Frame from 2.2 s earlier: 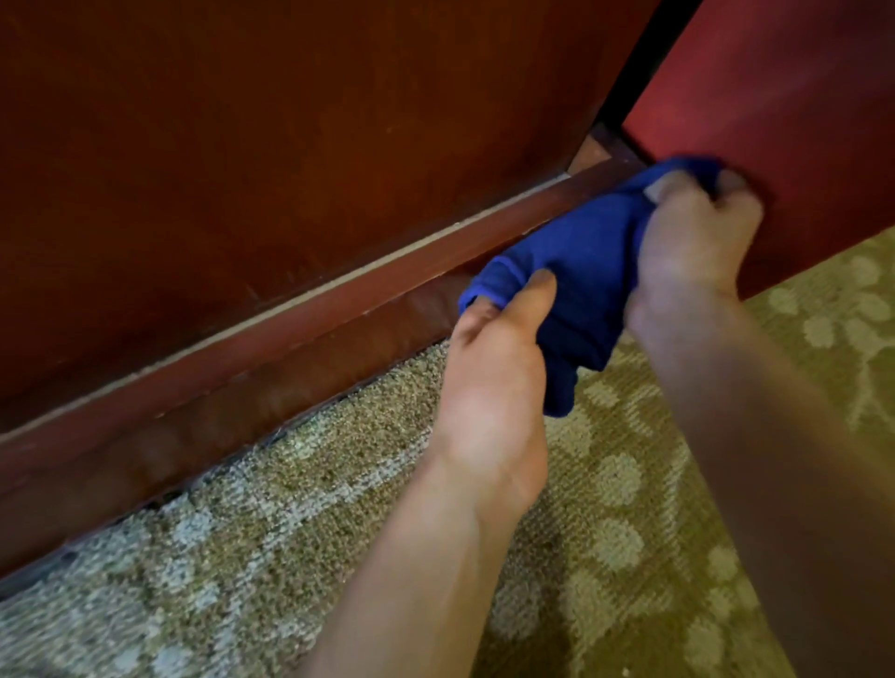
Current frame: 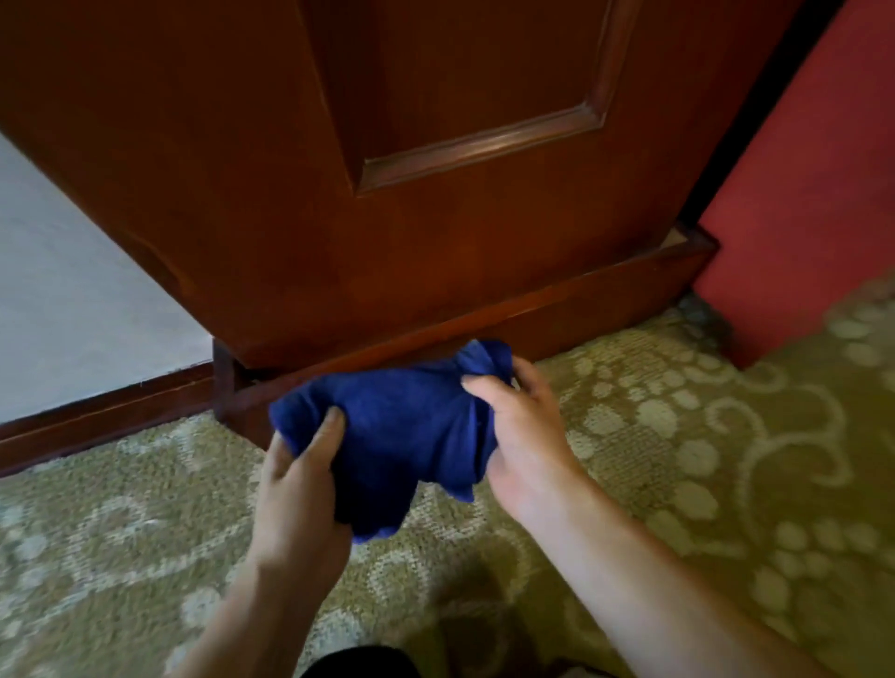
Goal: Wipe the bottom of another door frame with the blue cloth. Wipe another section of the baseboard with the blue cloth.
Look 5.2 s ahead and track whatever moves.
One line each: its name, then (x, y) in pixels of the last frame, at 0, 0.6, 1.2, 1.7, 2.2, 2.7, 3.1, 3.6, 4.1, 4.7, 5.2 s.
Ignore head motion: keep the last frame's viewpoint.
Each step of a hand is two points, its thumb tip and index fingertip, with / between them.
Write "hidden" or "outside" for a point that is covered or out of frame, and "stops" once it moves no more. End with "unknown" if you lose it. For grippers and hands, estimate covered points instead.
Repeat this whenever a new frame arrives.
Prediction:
blue cloth: (396, 426) (542, 444) (541, 431) (615, 443) outside hidden outside outside outside outside outside
left hand: (334, 407)/(334, 388) (517, 429)/(518, 417) (511, 426)/(509, 429) (554, 377)/(533, 380) outside unknown
right hand: (459, 381)/(468, 358) (577, 422)/(593, 401) (577, 412)/(594, 395) (690, 402)/(684, 379) outside unknown

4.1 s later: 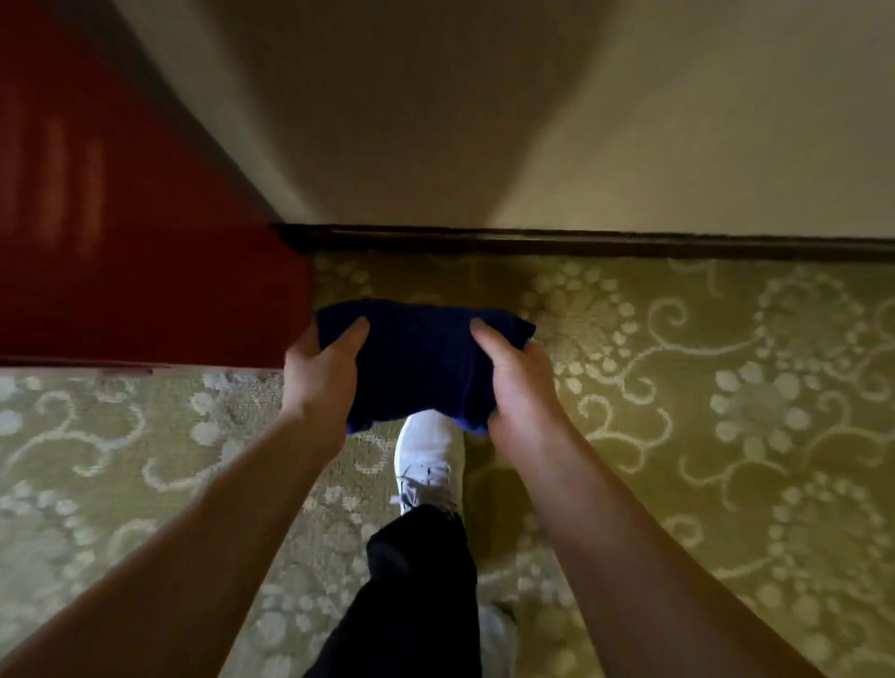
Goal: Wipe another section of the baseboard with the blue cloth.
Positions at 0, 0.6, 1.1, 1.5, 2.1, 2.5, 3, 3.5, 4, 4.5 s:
blue cloth: (417, 361) (397, 293) (383, 285) (384, 279) (385, 276) (435, 271) (438, 269) (473, 274) (476, 276) (415, 269)
left hand: (359, 316)/(356, 311) (356, 256)/(351, 252) (336, 244)/(343, 244) (331, 242)/(335, 239) (330, 238)/(330, 240) (395, 237)/(391, 232) (403, 236)/(396, 237) (445, 252)/(447, 249) (455, 252)/(446, 256) (387, 260)/(378, 250)
right hand: (468, 323)/(475, 323) (411, 260)/(414, 257) (397, 253)/(408, 259) (396, 252)/(405, 252) (390, 256)/(399, 251) (456, 252)/(458, 251) (459, 245)/(460, 246) (485, 265)/(482, 261) (492, 255)/(488, 257) (426, 240)/(428, 245)

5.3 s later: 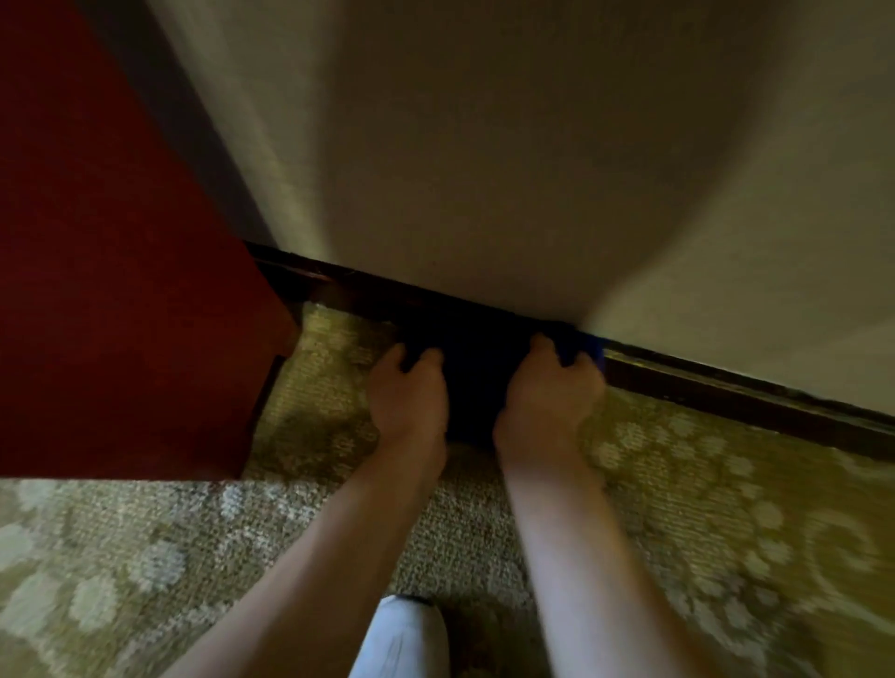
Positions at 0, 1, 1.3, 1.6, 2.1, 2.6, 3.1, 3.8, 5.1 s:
blue cloth: (480, 373) (515, 400) (483, 392) (548, 402) (486, 387) (557, 400) (651, 484) (614, 427) (693, 430)
left hand: (437, 354)/(435, 336) (476, 349)/(452, 333) (428, 332)/(398, 333) (487, 341)/(446, 336) (429, 347)/(408, 333) (494, 355)/(474, 338) (600, 437)/(589, 432) (570, 360)/(542, 357) (646, 382)/(614, 387)
right hand: (528, 335)/(526, 339) (570, 375)/(578, 363) (530, 363)/(528, 357) (615, 352)/(616, 367) (551, 339)/(548, 344) (614, 356)/(618, 359) (739, 445)/(718, 445) (700, 393)/(685, 394) (795, 399)/(776, 399)

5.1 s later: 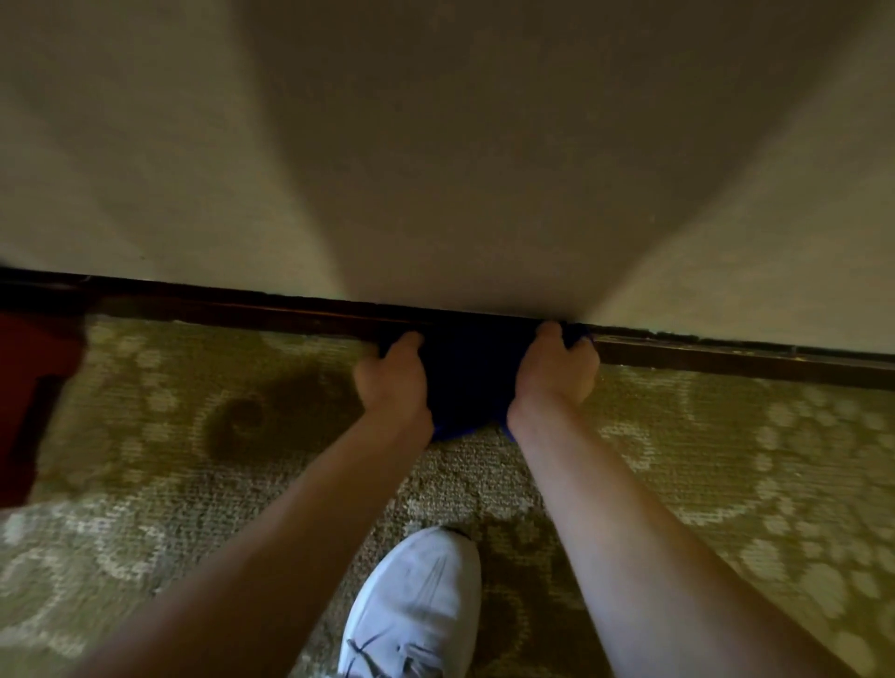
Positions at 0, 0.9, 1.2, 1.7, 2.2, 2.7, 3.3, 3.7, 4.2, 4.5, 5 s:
blue cloth: (471, 373) (486, 388) (479, 380) (528, 429) (561, 384) (617, 385) (611, 382) (563, 386) (605, 377) (633, 388) (668, 399)
left hand: (420, 336)/(407, 345) (431, 360)/(430, 345) (432, 356)/(443, 348) (470, 395)/(465, 389) (510, 326)/(492, 327) (561, 323)/(529, 328) (589, 348)/(579, 345) (518, 350)/(503, 339) (565, 351)/(534, 344) (603, 365)/(594, 356) (629, 369)/(622, 361)
right hand: (545, 329)/(544, 332) (542, 338)/(539, 337) (555, 331)/(561, 333) (576, 383)/(560, 376) (618, 357)/(610, 357) (677, 352)/(672, 348) (690, 344)/(683, 340) (631, 349)/(626, 342) (681, 354)/(676, 347) (745, 349)/(730, 352) (732, 374)/(705, 365)

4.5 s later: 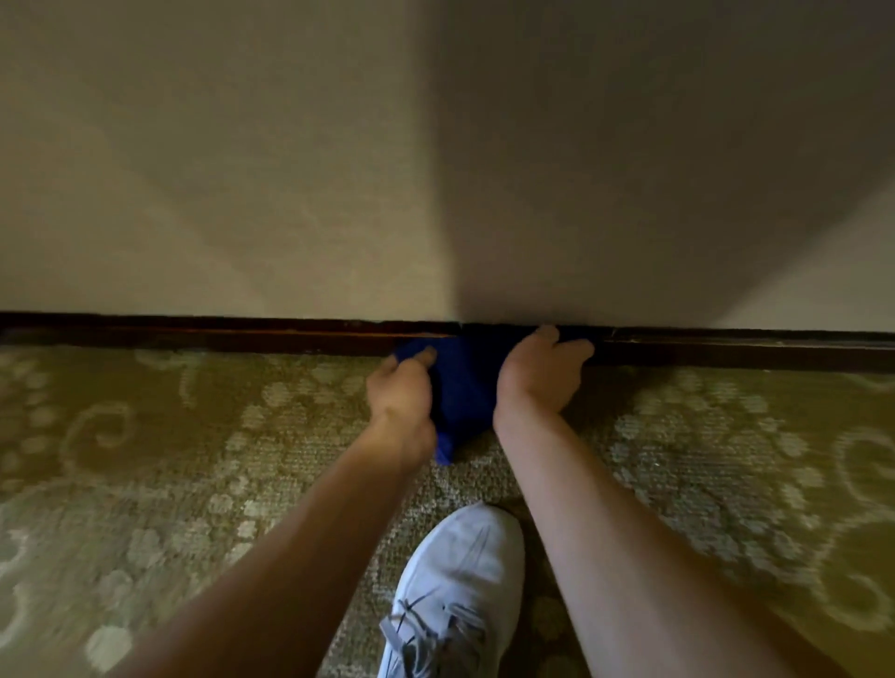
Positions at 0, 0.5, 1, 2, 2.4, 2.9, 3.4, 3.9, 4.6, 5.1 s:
blue cloth: (466, 380) (512, 390) (532, 382) (523, 373) (505, 412) (608, 424) (703, 394) (699, 390) (773, 404) (801, 410)
left hand: (437, 358)/(436, 351) (461, 362)/(466, 354) (480, 363)/(481, 357) (469, 326)/(460, 332) (438, 369)/(440, 347) (532, 382)/(534, 372) (646, 354)/(625, 356) (648, 345)/(627, 353) (729, 349)/(682, 355) (726, 333)/(690, 340)
right hand: (564, 332)/(566, 337) (574, 360)/(563, 353) (620, 334)/(628, 339) (605, 335)/(609, 335) (576, 367)/(560, 362) (676, 405)/(662, 399) (765, 363)/(789, 358) (772, 346)/(767, 350) (860, 359)/(846, 353) (881, 347)/(865, 357)

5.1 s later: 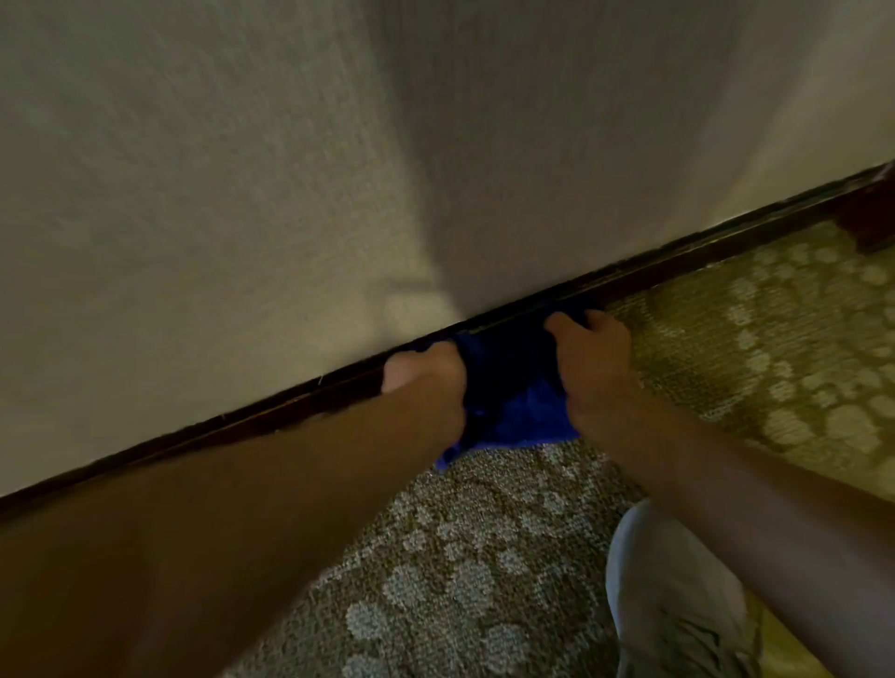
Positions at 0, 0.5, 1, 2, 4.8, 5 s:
blue cloth: (512, 382) (479, 384) (484, 375) (614, 345) (643, 305) (626, 317)
left hand: (426, 339)/(418, 350) (416, 356)/(392, 362) (441, 347)/(420, 357) (569, 306)/(552, 321) (601, 303)/(581, 297) (571, 315)/(542, 313)
right hand: (535, 308)/(550, 311) (496, 326)/(508, 319) (508, 324)/(513, 323) (654, 298)/(662, 297) (670, 247)/(652, 262) (661, 260)/(640, 267)

